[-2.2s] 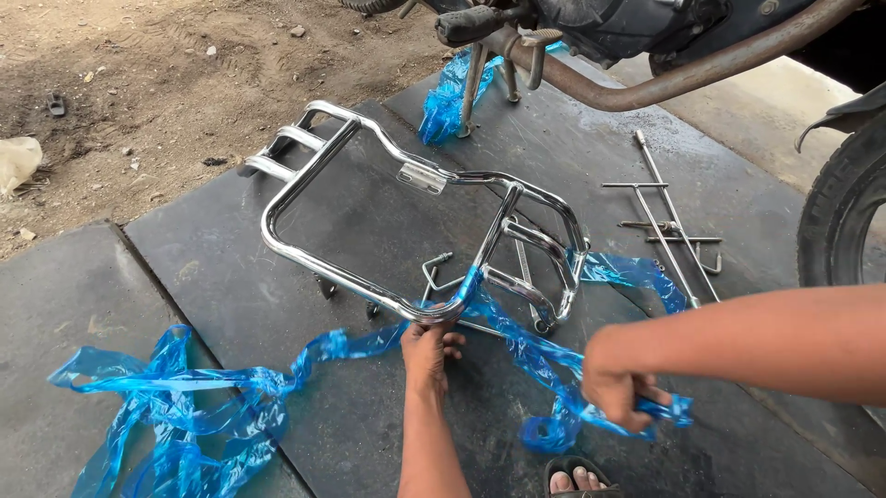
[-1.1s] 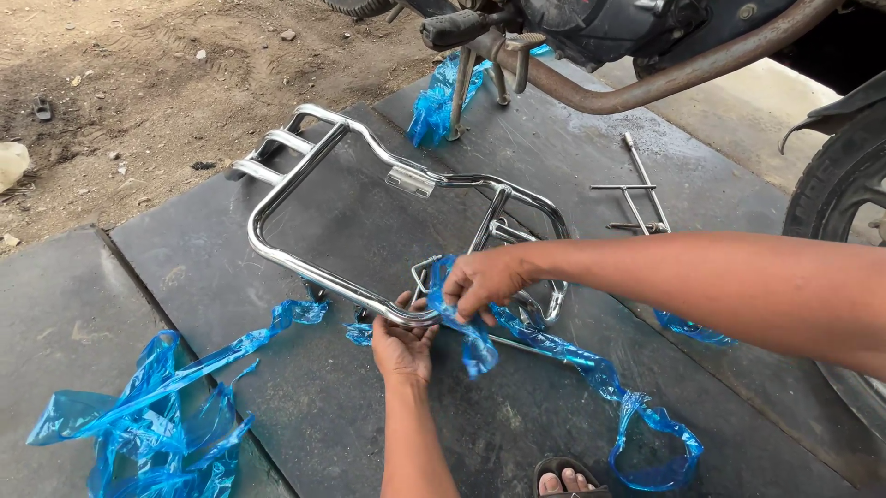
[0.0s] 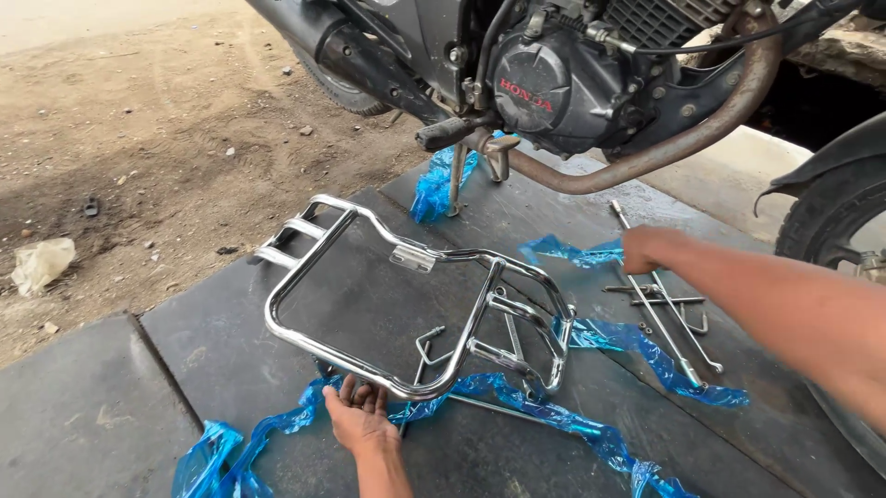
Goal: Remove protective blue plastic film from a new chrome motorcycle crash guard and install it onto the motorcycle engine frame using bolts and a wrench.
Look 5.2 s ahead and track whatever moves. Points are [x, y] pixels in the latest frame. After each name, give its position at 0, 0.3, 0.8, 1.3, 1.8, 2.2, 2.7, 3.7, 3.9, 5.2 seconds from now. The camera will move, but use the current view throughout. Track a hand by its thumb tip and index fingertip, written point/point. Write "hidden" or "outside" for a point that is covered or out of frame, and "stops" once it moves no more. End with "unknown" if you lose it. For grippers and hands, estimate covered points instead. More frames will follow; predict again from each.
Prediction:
chrome crash guard: [413, 302] [417, 300] [412, 280] [412, 283] [461, 294] [541, 284] [614, 206] [789, 196] [806, 182] [717, 142]
short blue plastic film strip: [574, 253] [644, 255] stops
left hand: [329, 389]/[353, 378] [340, 366]/[345, 364] [311, 319]/[297, 316] [310, 284]/[285, 279] [274, 192]/[270, 230] [341, 108]/[336, 147] [505, 26]/[481, 46] [762, 187]/[742, 207] [778, 178]/[761, 196] [672, 44]/[663, 59]
right hand: [631, 268]/[640, 262] [499, 265]/[510, 243] [442, 238]/[458, 223] [448, 261]/[457, 251] [534, 253]/[541, 250] [664, 248]/[667, 242] [753, 212]/[751, 202] [822, 127]/[787, 138] [837, 115]/[810, 121] [780, 86]/[770, 80]

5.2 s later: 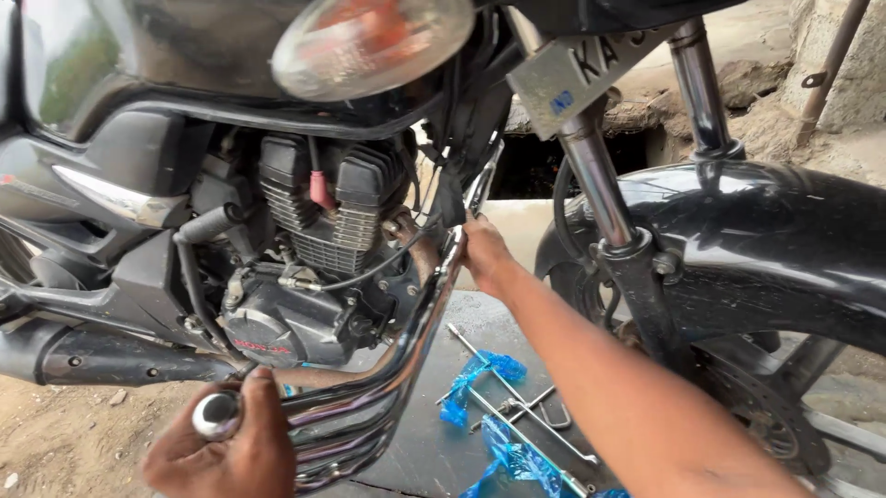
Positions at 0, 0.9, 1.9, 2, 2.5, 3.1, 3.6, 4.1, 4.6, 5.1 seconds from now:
chrome crash guard: [408, 346] [409, 382] [348, 398] [351, 403] [345, 386] [364, 382] [428, 418] [398, 432] [414, 429] [431, 424]
left hand: [256, 372]/[261, 383] [303, 389]/[318, 367] [290, 463]/[355, 387] [296, 460]/[356, 381] [275, 328]/[271, 373] [272, 317]/[264, 364] [322, 468]/[338, 484] [257, 475]/outside outside outside
right hand: [463, 225]/[454, 221] [464, 212]/[463, 221] [467, 221]/[444, 226] [465, 221]/[441, 225] [474, 209]/[466, 198] [481, 215]/[483, 219] [477, 291]/[475, 294] [431, 293]/[425, 293] [422, 316]/[420, 317] [414, 350]/[416, 346]

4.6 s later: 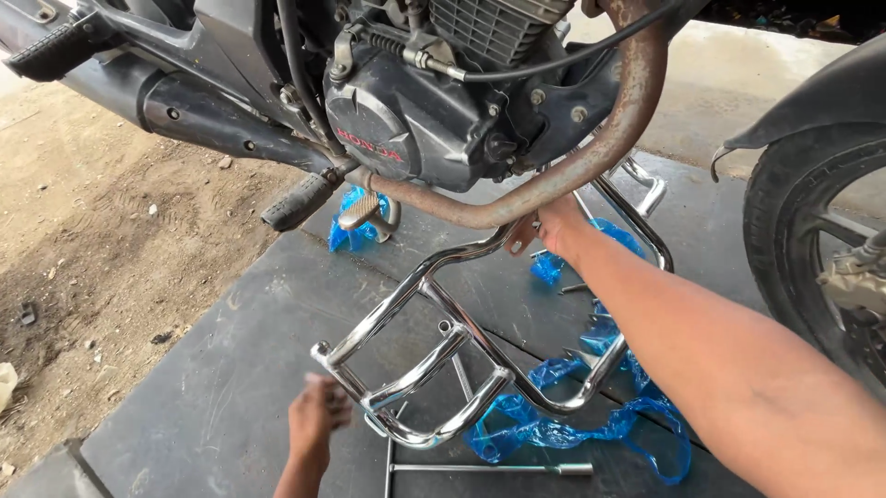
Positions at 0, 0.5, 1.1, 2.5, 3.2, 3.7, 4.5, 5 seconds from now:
steel U-bolt: [377, 422] [342, 431] [482, 286] [522, 242] stops
left hand: [318, 377]/[337, 384] [329, 436]/[321, 419] [479, 295]/[478, 291] [525, 243]/[523, 246] [531, 248]/[524, 249] [526, 246]/[521, 246] [525, 241]/[521, 239] [519, 238]/[518, 238]
right hand: [533, 187]/[529, 187] [509, 224]/[510, 221] [512, 234]/[514, 258] [536, 241]/[518, 233] [529, 240]/[524, 241] [526, 235]/[520, 239] [525, 230]/[525, 236] [533, 234]/[518, 234]

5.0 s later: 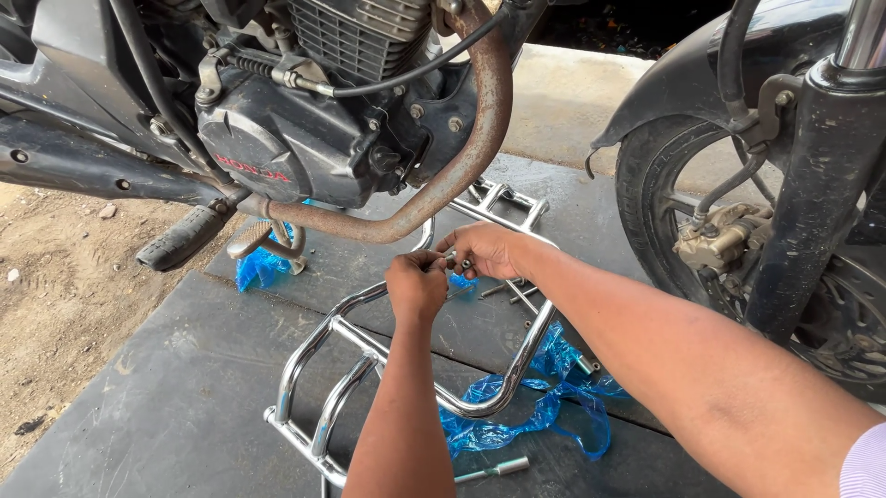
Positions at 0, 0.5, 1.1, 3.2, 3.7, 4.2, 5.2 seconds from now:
chrome crash guard: [443, 332] [443, 332] [443, 332] [443, 332] [455, 329] [482, 317] [505, 255]
steel U-bolt: [442, 260] [442, 255] [443, 253] [388, 302] [348, 294] [331, 311] hidden
left hand: [440, 259]/[440, 259] [443, 255]/[443, 253] [443, 256]/[444, 252] [378, 287]/[387, 284] [337, 291]/[338, 293] [335, 301]/[346, 298] outside/[476, 65]
right hand: [453, 253]/[439, 255] [455, 249]/[435, 248] [456, 253]/[434, 248] outside/[303, 480] [375, 373]/[401, 397] [514, 307]/[504, 352] [634, 232]/[553, 292]

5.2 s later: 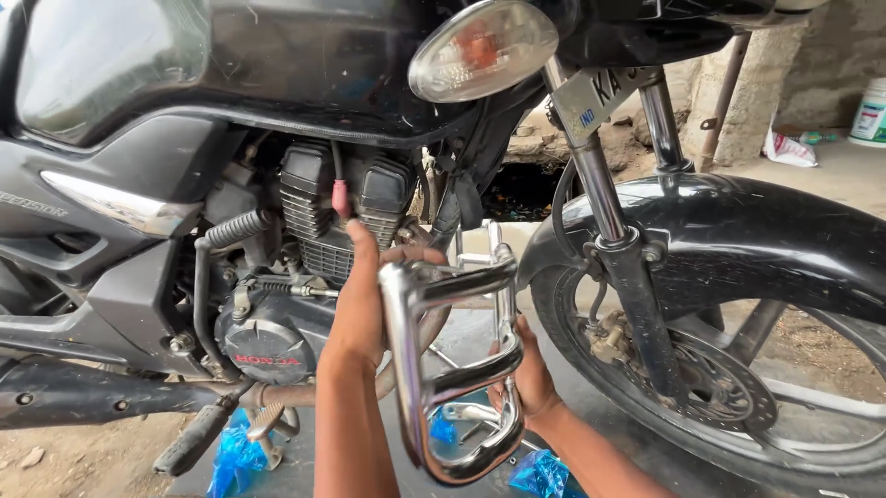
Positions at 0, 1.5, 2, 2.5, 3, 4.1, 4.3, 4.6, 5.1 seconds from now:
chrome crash guard: [464, 346] [429, 310] [456, 326] [450, 337] [451, 333] [470, 330] [475, 327] [485, 332] [487, 324]
steel U-bolt: hidden hidden [374, 300] [361, 289] [405, 192] [426, 203] [426, 204] [417, 207] [423, 211]
left hand: [348, 229]/[436, 263] [319, 254]/[340, 281] [375, 291]/[383, 283] [348, 280]/[367, 286] [388, 200]/[384, 181] [416, 215]/[414, 195] [418, 214]/[414, 196] [410, 225]/[410, 207] [416, 222]/[418, 213]
right hand: [527, 318]/[496, 363] [471, 222]/[467, 246] [471, 237]/[472, 245] [462, 242]/[456, 254] [463, 248]/[459, 260] [480, 248]/[476, 263] [483, 246]/[483, 261] [489, 243]/[487, 253] [496, 243]/[497, 255]

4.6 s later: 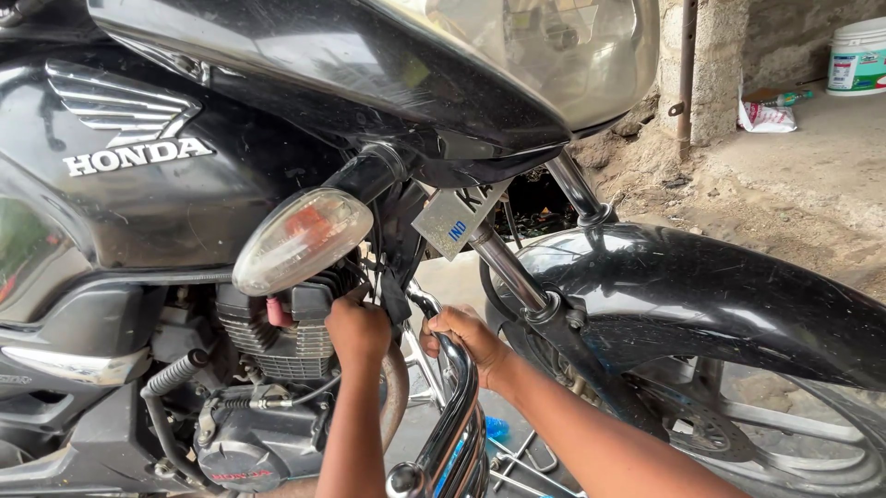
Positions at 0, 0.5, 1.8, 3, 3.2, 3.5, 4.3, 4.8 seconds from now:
chrome crash guard: [450, 408] [452, 397] [468, 392] [465, 406] [466, 420] [451, 416] [439, 463] [438, 469]
steel U-bolt: [368, 284] [369, 293] [414, 329] [415, 299] [416, 300] hidden hidden hidden
left hand: [364, 305]/[363, 283] [364, 307]/[367, 294] [439, 341]/[399, 323] [411, 328]/[413, 328] [411, 326]/[411, 327] [412, 329]/[414, 330] outside outside
right hand: [436, 318]/[438, 326] [444, 315]/[449, 325] [451, 306]/[444, 320] [454, 340]/[453, 350] [450, 362]/[454, 376] [418, 368]/[432, 383] [386, 442]/[397, 446] outside/[387, 485]

